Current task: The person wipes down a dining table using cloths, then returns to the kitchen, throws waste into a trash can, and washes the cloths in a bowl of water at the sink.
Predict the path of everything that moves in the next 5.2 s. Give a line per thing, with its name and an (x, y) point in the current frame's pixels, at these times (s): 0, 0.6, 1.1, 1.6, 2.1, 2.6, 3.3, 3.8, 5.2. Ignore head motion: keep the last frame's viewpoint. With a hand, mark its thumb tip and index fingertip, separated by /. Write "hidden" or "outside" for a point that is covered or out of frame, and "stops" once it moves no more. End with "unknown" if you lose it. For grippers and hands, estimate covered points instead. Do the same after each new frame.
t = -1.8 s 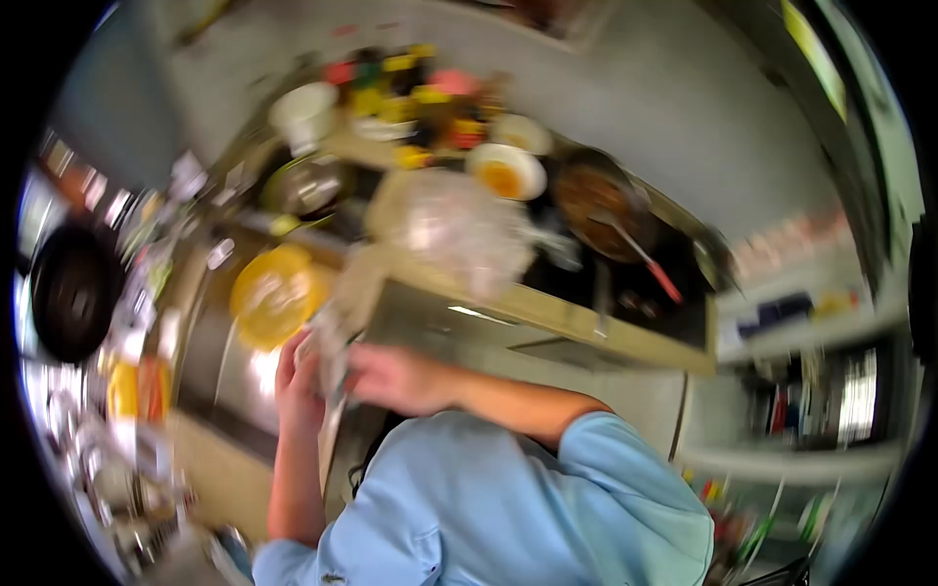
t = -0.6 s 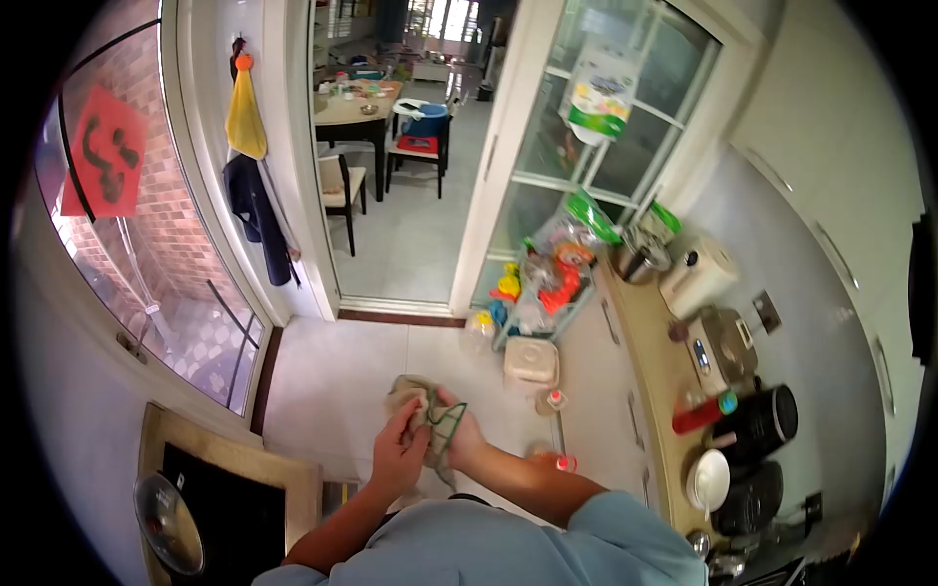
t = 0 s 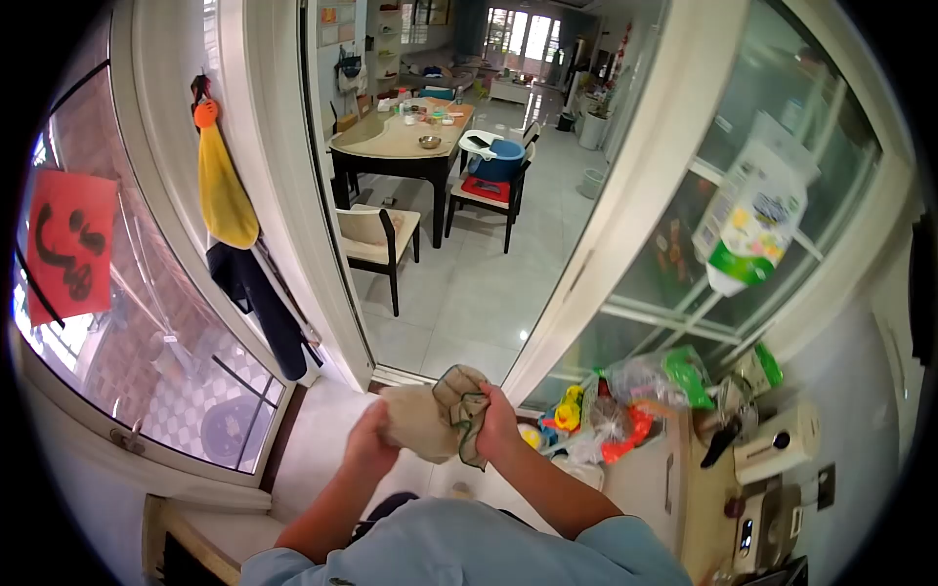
green-trimmed striped cloth: (465, 409) (446, 209) (454, 172) (450, 133) (432, 120) (419, 123) (397, 129) (401, 106) (368, 117)
plain beige cloth: (418, 422) (422, 209) hidden hidden hidden hidden (387, 118) (348, 123) (374, 121)
cream chair with black frame: (377, 239) (377, 239) (377, 239) (370, 228) (367, 225) (352, 250) (363, 180) stops
left hand: (378, 402)/(397, 395) (410, 199)/(424, 200) (435, 157)/(440, 160) (361, 202)/(362, 212) (370, 208)/(370, 211) (349, 234)/(349, 238) (387, 119)/(386, 120) (354, 119)/(348, 126) (374, 121)/(381, 119)
right hand: (480, 384)/(457, 378) (449, 188)/(440, 188) (453, 153)/(451, 156) (450, 119)/(449, 121) (431, 107)/(430, 109) (416, 111)/(415, 114) (391, 114)/(387, 119) (402, 96)/(396, 100) (375, 106)/(374, 109)

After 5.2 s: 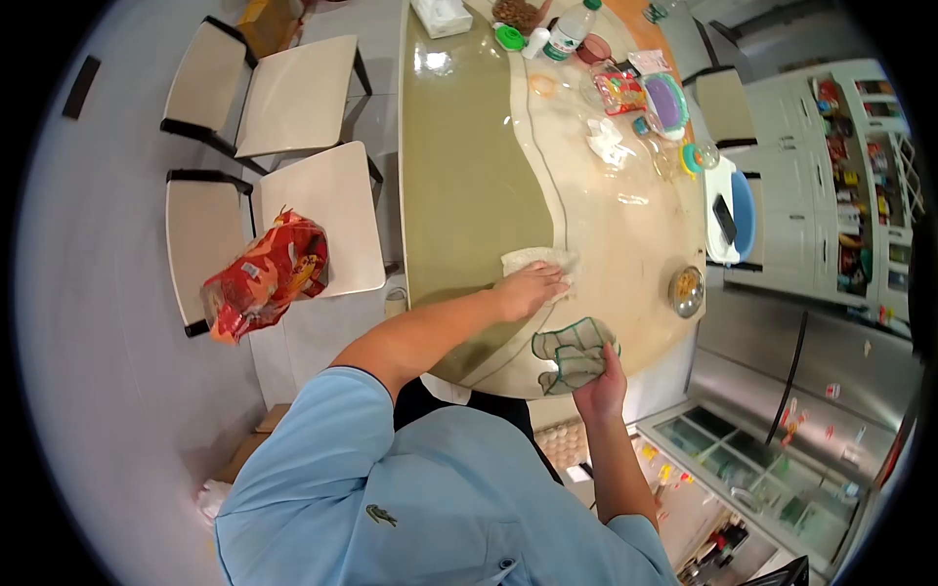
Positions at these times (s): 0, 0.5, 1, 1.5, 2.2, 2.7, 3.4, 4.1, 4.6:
green-trimmed striped cloth: (572, 355) (473, 325) (478, 316) (494, 296) (489, 265) (493, 274) stops
plain beige cloth: (536, 268) (456, 222) (460, 187) (499, 63) (554, 96) (591, 107) (589, 138) stops
crumpled white tissue: (605, 141) (605, 141) (605, 141) (605, 141) (605, 141) (597, 163) (618, 189) stops
red snack packet: (620, 92) (620, 92) (620, 92) (620, 92) (620, 92) (620, 92) (620, 92) (614, 41) (618, 34)
left hand: (550, 290)/(568, 277) (461, 257)/(449, 223) (468, 224)/(464, 188) (506, 88)/(498, 61) (540, 89)/(548, 76) (584, 119)/(589, 106) (599, 159)/(608, 145) stops
right hand: (609, 344)/(592, 329) (452, 345)/(461, 319) (471, 337)/(467, 320) (521, 306)/(523, 280) (528, 248)/(543, 227) (606, 167)/(609, 163) (657, 82)/(655, 82) (624, 49)/(625, 43) (637, 37)/(638, 29)

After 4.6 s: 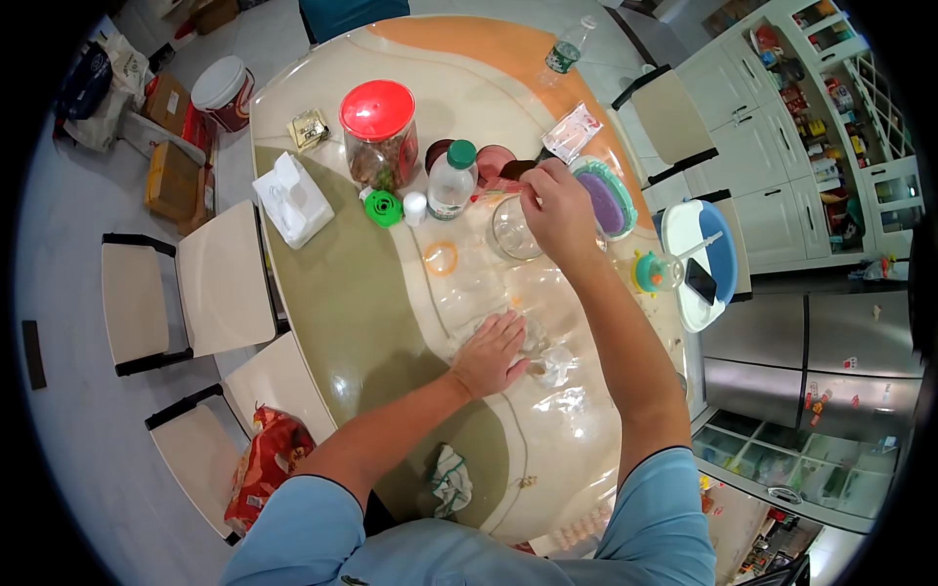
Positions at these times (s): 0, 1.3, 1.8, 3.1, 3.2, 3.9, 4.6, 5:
plain beige cloth: (504, 337) (511, 333) (513, 329) (514, 332) (506, 334) (512, 331) (595, 264) (638, 202)
wet wipes pack with purple lid: (604, 199) (604, 199) (594, 194) (504, 112) stops
baby straw bottle with teal and yellow lid: (652, 272) (652, 272) hidden (648, 271) (647, 270) (400, 240) (418, 237) (418, 237)
left hand: (524, 361)/(524, 333) (528, 362)/(527, 334) (529, 363)/(530, 332) (531, 368)/(529, 333) (530, 370)/(528, 333) (505, 360)/(523, 335) (595, 280)/(599, 257) (643, 210)/(645, 196)
right hand: (529, 191)/(527, 180) (556, 245)/(565, 223) (611, 195)/(630, 180) (654, 270)/(686, 270) (643, 270)/(673, 269) (396, 250)/(430, 216) (533, 415)/(557, 397) (552, 449)/(572, 433)

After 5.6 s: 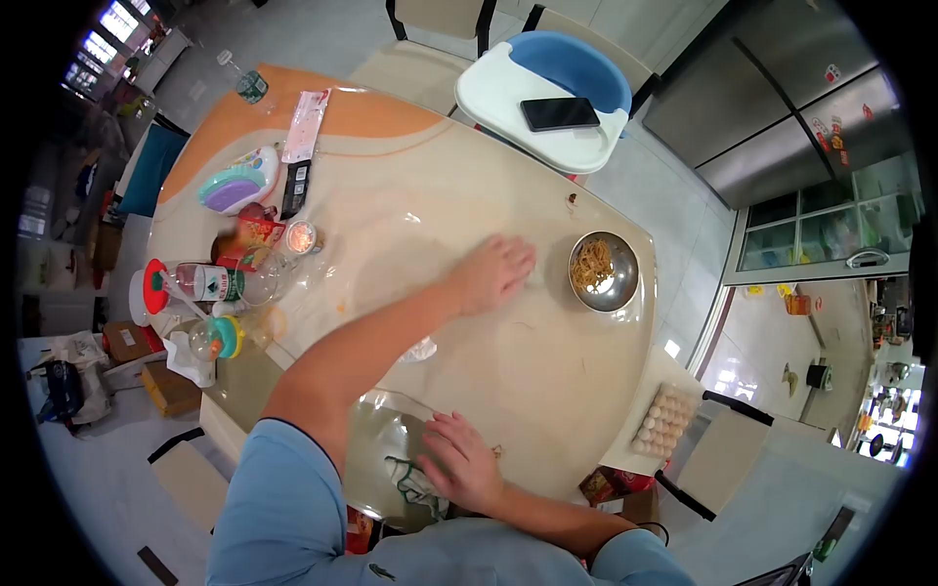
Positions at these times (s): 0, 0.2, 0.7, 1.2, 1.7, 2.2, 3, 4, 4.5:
green-trimmed striped cloth: (415, 483) (415, 483) (415, 483) (415, 483) (415, 483) (414, 488) (544, 510) (638, 312) (619, 220)
plain beige cloth: (513, 268) (510, 348) (388, 210) (482, 332) (475, 409) stops
crumpled white tissue: (421, 349) (421, 349) (421, 349) (411, 387) (403, 425) (380, 430) stops
steel bowl of noodles: (604, 271) (604, 271) (604, 271) (604, 271) (604, 271) (604, 271) (604, 271) (580, 293) (454, 410)
left hand: (520, 284)/(530, 260) (505, 359)/(521, 340) (386, 198)/(389, 193) (474, 339)/(484, 325) (399, 434)/(388, 410) (360, 464)/(341, 451) (573, 541)/(578, 528) (554, 314)/(549, 290) (432, 437)/(427, 412)
right hand: (426, 459)/(428, 438) (429, 486)/(431, 469) (452, 496)/(456, 480) (445, 501)/(451, 487) (482, 518)/(485, 508) (420, 495)/(413, 482) (605, 500)/(565, 501) (608, 332)/(630, 306) (631, 221)/(630, 214)

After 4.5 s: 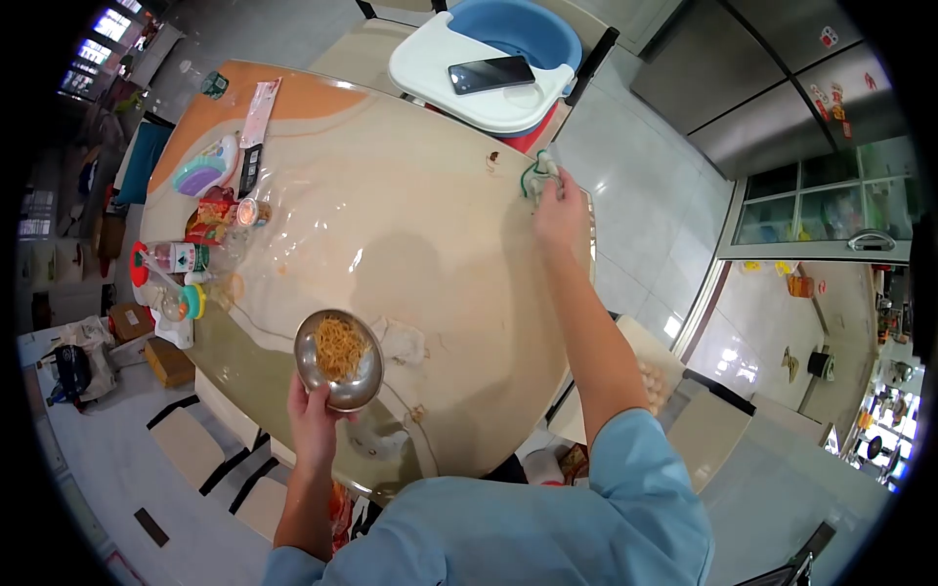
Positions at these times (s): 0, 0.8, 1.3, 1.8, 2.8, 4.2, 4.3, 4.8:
green-trimmed striped cloth: (539, 177) (444, 327) (539, 285) (505, 287) (429, 132) (285, 176) (305, 212) (481, 259)
steel bowl of noodles: (339, 359) (322, 398) (302, 432) (283, 448) (273, 448) (259, 403) (259, 378) (313, 235)
left hand: (323, 383)/(324, 360) (310, 420)/(312, 403) (295, 452)/(293, 431) (279, 467)/(275, 446) (273, 470)/(266, 446) (253, 425)/(249, 404) (250, 404)/(248, 384) (296, 262)/(298, 247)
right hand: (548, 178)/(550, 170) (447, 310)/(440, 310) (528, 302)/(538, 290) (510, 300)/(512, 290) (430, 131)/(432, 131) (287, 177)/(276, 177) (307, 214)/(296, 214) (486, 258)/(477, 250)

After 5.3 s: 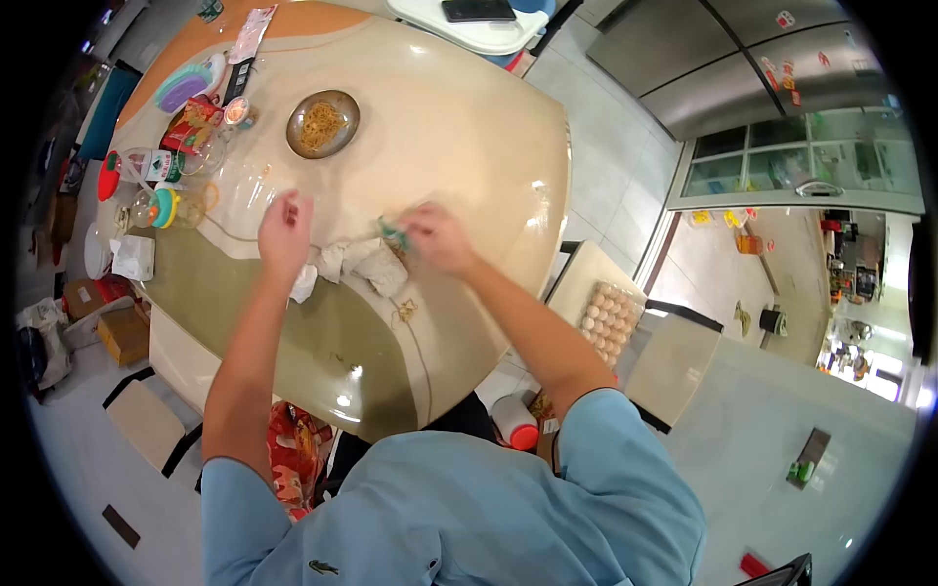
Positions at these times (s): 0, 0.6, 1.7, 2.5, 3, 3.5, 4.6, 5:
green-trimmed striped cloth: (394, 234) (413, 313) (419, 206) (438, 207) (448, 319) (357, 313) (319, 278) (427, 297)
plain beige cloth: (366, 265) (377, 257) (247, 313) (268, 226) (279, 293) (327, 302) hidden hidden
crumpled white tissue: (303, 283) (303, 283) (303, 283) (303, 283) (303, 283) (344, 314) (338, 277) (447, 294)
left hand: (311, 203)/(294, 192) (378, 280)/(374, 247) (232, 317)/(227, 299) (261, 242)/(259, 219) (274, 312)/(271, 292) (315, 328)/(310, 309) (299, 422)/(297, 410) (323, 461)/(316, 449)
right hand: (413, 230)/(402, 224) (427, 321)/(423, 309) (425, 197)/(420, 187) (446, 218)/(439, 204) (447, 333)/(444, 319) (327, 324)/(366, 306) (334, 291)/(323, 281) (443, 312)/(433, 295)

